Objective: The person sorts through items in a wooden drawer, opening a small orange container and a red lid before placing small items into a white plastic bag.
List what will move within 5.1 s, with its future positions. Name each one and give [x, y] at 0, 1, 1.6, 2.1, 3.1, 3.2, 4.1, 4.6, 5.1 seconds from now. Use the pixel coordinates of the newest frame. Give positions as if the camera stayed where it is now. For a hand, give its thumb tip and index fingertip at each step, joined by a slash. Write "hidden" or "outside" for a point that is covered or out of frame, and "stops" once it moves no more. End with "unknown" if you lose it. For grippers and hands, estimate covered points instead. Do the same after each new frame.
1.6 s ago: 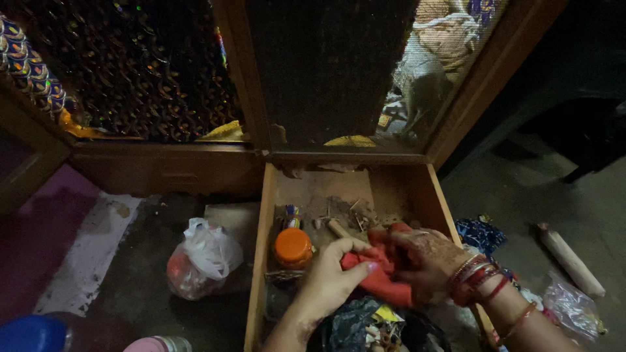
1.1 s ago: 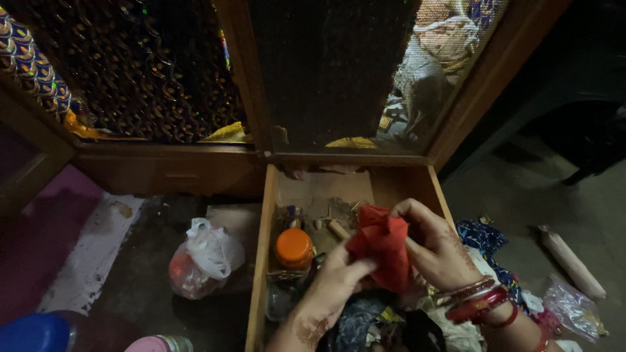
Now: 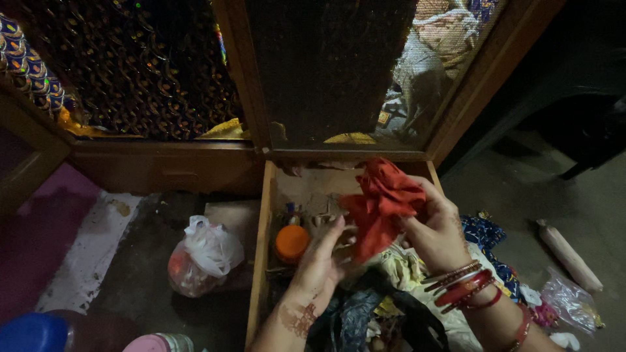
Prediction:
red cloth: [383, 203] hidden [372, 203] [383, 188] [311, 177] [309, 182] [315, 175] [323, 190] [323, 190]
small purple and white packet: [292, 214] [292, 214] [292, 214] [292, 214] [292, 214] [292, 214] [291, 207] [290, 203] [291, 199]
black plastic bag: [379, 313] [382, 305] [377, 299] [373, 300] hidden hidden hidden hidden hidden
left hand: [337, 221]/[352, 224] [392, 281]/[375, 259] [390, 290]/[377, 267] [387, 290]/[373, 269] [389, 295]/[375, 274] [389, 295]/[372, 282] [388, 292]/[370, 279] [393, 294]/[371, 285] [393, 294]/[370, 280]
right hand: [395, 214]/[393, 182] [399, 213]/[400, 196] [396, 217]/[391, 188] [393, 197]/[395, 184] [333, 195]/[322, 178] [328, 199]/[315, 180] [313, 221]/[298, 209] [298, 197]/[293, 192] [305, 216]/[298, 202]

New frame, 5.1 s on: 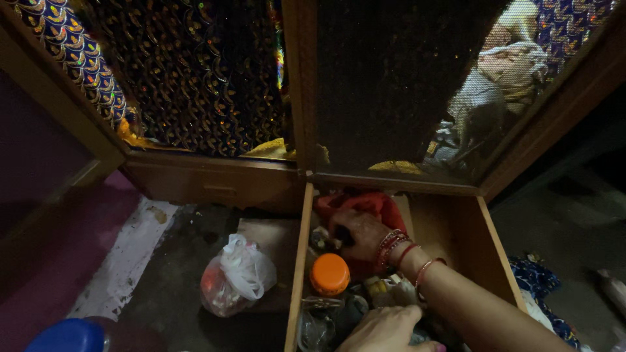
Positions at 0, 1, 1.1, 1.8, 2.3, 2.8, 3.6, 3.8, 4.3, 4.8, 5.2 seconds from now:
orange jar: [330, 275] [330, 275] [330, 275] [330, 275] [330, 275] [330, 275] [330, 275] [330, 275] [330, 275] [348, 254] [418, 262]
black plastic bag: hidden hidden hidden hidden [424, 343] [430, 346] [426, 339] [433, 345] outside outside outside
left hand: [439, 348]/[409, 326] [441, 347]/[412, 328] [440, 346]/[415, 322] [437, 348]/[412, 323] [434, 349]/[420, 318] outside/[421, 317] [435, 351]/[419, 315] outside/[419, 320] outside/[412, 331] outside/[407, 320] [405, 322]/[407, 313]
right hand: [341, 247]/[335, 232] [344, 215]/[341, 208] [339, 219]/[337, 212] [327, 244]/[324, 220] [425, 222]/[436, 213] [435, 234]/[430, 224] [414, 214]/[415, 205] [428, 257]/[425, 247] [400, 281]/[387, 244] [359, 284]/[346, 226] [439, 231]/[420, 240]

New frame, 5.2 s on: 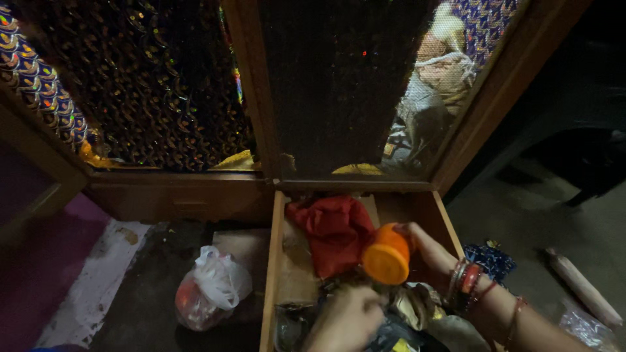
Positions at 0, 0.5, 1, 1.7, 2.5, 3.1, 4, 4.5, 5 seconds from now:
red cloth: [335, 231] [335, 231] [335, 231] [335, 231] [335, 231] [335, 231] [332, 252] [318, 261] [320, 271]
orange jar: [387, 255] [344, 263] [373, 298] [355, 271] [399, 223] [392, 214] [381, 201] stops
small red container: hidden [404, 269] [404, 269] [404, 269] hidden hidden hidden hidden [391, 276]
left hand: [375, 311]/[379, 303] [313, 249]/[337, 249] [347, 262]/[358, 269] [312, 251]/[332, 251] [338, 258]/[350, 251] [338, 259]/[352, 254] [334, 258]/[316, 240] [295, 262]/[301, 246] [359, 265]/[355, 247]
right hand: [402, 223]/[388, 234] [413, 276]/[407, 265] [379, 240]/[349, 239] [368, 269]/[351, 304] [412, 227]/[419, 213] [384, 217]/[379, 201] [355, 261]/[345, 251] [398, 270]/[398, 252] [402, 293]/[400, 255]

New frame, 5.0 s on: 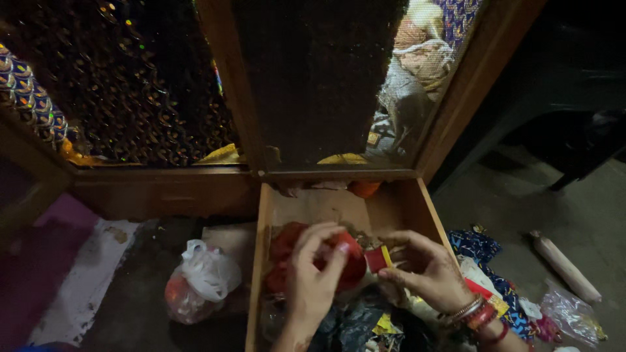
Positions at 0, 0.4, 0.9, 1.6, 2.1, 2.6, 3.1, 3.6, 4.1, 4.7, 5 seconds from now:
red cloth: [303, 254] [316, 254] stops
small red container: [375, 259] [374, 266] [358, 273] [343, 263] [363, 275] [370, 272] [378, 274] [381, 273] [370, 281] [369, 275] [370, 275]
small yellow lid: [386, 256] [385, 265] [386, 262] [388, 258] [378, 273] [383, 275] [391, 276] [395, 273] [380, 280] [380, 274] [380, 275]
left hand: [342, 248]/[339, 231] [367, 261]/[378, 263] [342, 258]/[364, 273] [330, 262]/[352, 271] [347, 261]/[369, 259] [355, 264]/[376, 261] [363, 268]/[380, 269] [380, 277]/[379, 263] [362, 264]/[378, 275] [358, 263]/[373, 267] [362, 267]/[373, 267]
right hand: [385, 274]/[383, 239] [383, 280]/[381, 258] [378, 292]/[364, 271] [394, 267]/[383, 244] [380, 295]/[368, 257] [383, 294]/[379, 257] [388, 297]/[381, 257] [391, 293]/[385, 257] [378, 303]/[373, 258] [378, 293]/[377, 254] [379, 294]/[376, 255]

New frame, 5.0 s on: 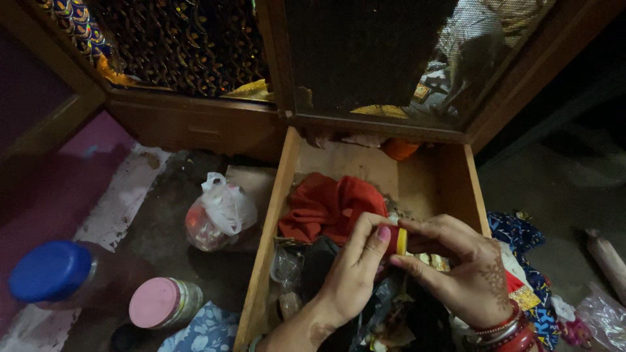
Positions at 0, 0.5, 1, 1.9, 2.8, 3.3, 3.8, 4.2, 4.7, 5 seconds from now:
small red container: [390, 240] [428, 205] [429, 186] [430, 157] stops
small yellow lid: [402, 242] [441, 202] [437, 184] [432, 155] stops
thin grey strip: hidden hidden hidden hidden [420, 218] [422, 216] [422, 191] [422, 176] [422, 162] hidden
left hand: [382, 230]/[395, 232] [373, 215]/[366, 197] [360, 208]/[366, 199] [352, 201]/[361, 197] [400, 248]/[406, 227] [370, 219]/[372, 210] [369, 216]/[370, 207] stops
right hand: [397, 261]/[401, 220] [434, 213]/[446, 184] [427, 186]/[428, 176] [423, 201]/[428, 192] [421, 234]/[419, 225] [460, 222]/[463, 218] [444, 197]/[437, 189] [408, 208]/[411, 200] [435, 208]/[415, 195] [447, 188]/[441, 168]

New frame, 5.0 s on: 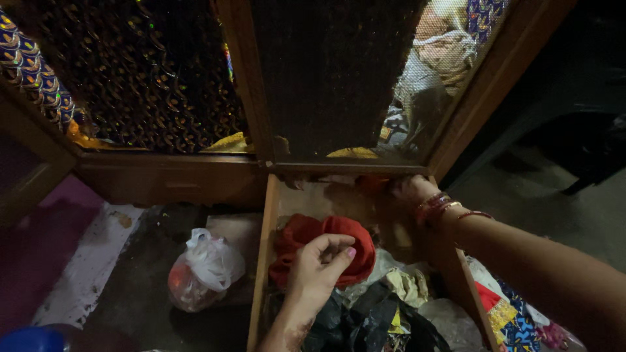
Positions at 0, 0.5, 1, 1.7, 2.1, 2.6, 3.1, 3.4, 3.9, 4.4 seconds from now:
crumpled cream paper: [408, 286] [408, 286] [407, 285] [392, 268] [397, 278] [393, 281] [397, 280] [394, 288] [393, 273] [429, 244]
left hand: [352, 249]/[353, 242] [352, 249]/[353, 242] [370, 272]/[372, 261] [391, 280]/[392, 262] [380, 282]/[384, 271] [382, 278]/[384, 272] [376, 276]/[380, 267] [374, 280]/[377, 278] [371, 275]/[372, 268] [361, 262]/[360, 249]
right hand: [420, 213]/[412, 196] [399, 231]/[402, 224] [398, 291]/[393, 254] [416, 267]/[405, 247] [408, 293]/[386, 253] [406, 298]/[387, 250] [402, 288]/[393, 254] [396, 292]/[390, 270] [403, 285]/[397, 255] [438, 255]/[432, 225]

